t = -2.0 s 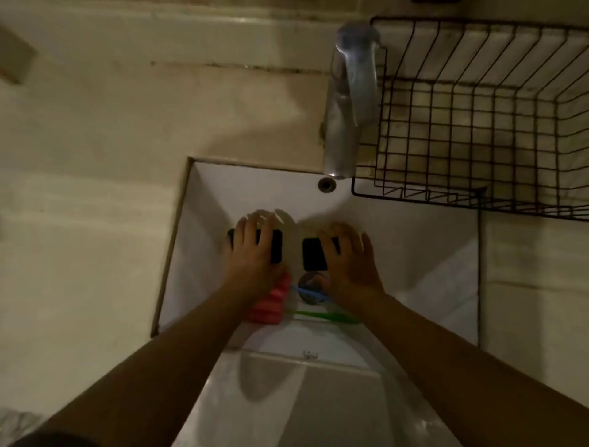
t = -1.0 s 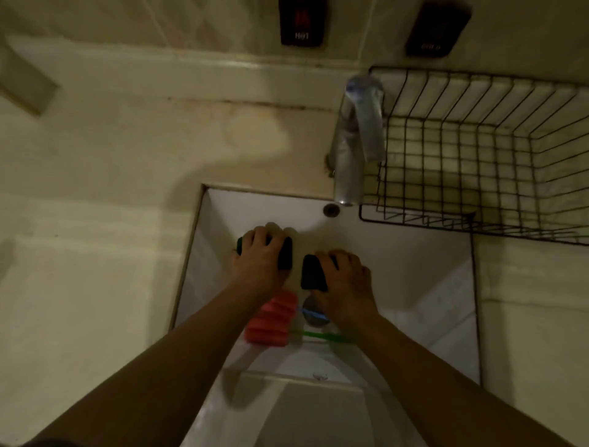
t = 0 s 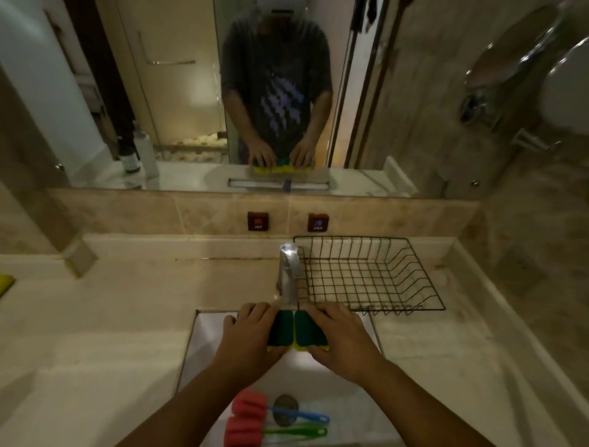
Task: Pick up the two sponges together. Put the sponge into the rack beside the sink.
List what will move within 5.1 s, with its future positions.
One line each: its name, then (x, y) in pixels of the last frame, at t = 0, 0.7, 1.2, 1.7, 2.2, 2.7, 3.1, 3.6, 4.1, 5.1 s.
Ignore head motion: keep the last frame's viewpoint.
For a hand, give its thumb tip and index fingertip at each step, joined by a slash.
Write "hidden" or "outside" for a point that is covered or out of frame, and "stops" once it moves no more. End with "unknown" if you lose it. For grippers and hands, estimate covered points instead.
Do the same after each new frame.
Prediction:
green and yellow sponge: (268, 328) (280, 308) (323, 285) (336, 268) (327, 260) (327, 262) (326, 263) (325, 264) (329, 261) (325, 264)
green and yellow sponge: (318, 329) (331, 313) (370, 290) (373, 269) (360, 261) stops
left hand: (288, 345)/(282, 308) (303, 326)/(297, 291) (341, 301)/(335, 266) (346, 278)/(342, 254) (335, 269)/(333, 247) (335, 268)/(330, 249) (333, 271)/(330, 252) (332, 269)/(327, 253) (331, 272)/(334, 252) (338, 314)/(338, 297)
right hand: (306, 346)/(303, 305) (315, 328)/(315, 286) (355, 306)/(354, 266) (367, 280)/(363, 259) (355, 273)/(354, 254) (353, 271)/(351, 255) (350, 272)/(351, 257) (350, 270)/(350, 256) (357, 275)/(354, 259) (366, 318)/(368, 298)

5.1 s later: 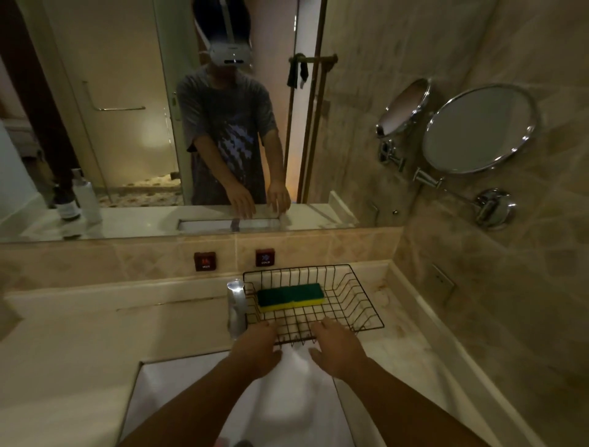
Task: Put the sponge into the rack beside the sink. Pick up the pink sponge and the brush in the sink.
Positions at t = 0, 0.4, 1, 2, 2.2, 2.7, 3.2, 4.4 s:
pair of pink sponge brushes: (224, 442) (224, 442) (224, 442) (224, 442) (224, 442) (224, 442) outside (224, 427)
left hand: (283, 345)/(283, 328) (277, 351)/(275, 333) (241, 376)/(236, 353) outside outside outside outside (250, 430)/(243, 439)
right hand: (309, 345)/(310, 325) (302, 352)/(306, 331) (268, 374)/(273, 351) outside outside outside outside (251, 414)/(259, 421)

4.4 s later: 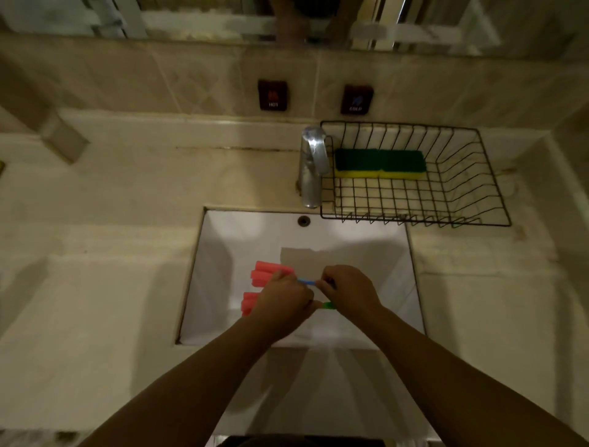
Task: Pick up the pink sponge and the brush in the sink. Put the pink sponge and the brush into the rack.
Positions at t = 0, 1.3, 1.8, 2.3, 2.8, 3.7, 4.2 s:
pair of pink sponge brushes: (291, 292) (298, 204) (360, 198) (389, 183) (377, 188) (372, 196) (373, 196)
left hand: (316, 297)/(307, 301) (343, 204)/(328, 216) (408, 200)/(386, 212) (429, 183)/(414, 190) (410, 185)/(405, 186) (394, 193)/(393, 193) (395, 196)/(393, 196)
right hand: (317, 280)/(325, 289) (336, 187)/(343, 200) (396, 185)/(404, 199) (416, 173)/(422, 185) (404, 178)/(408, 186) (396, 183)/(396, 186) (395, 183)/(396, 185)

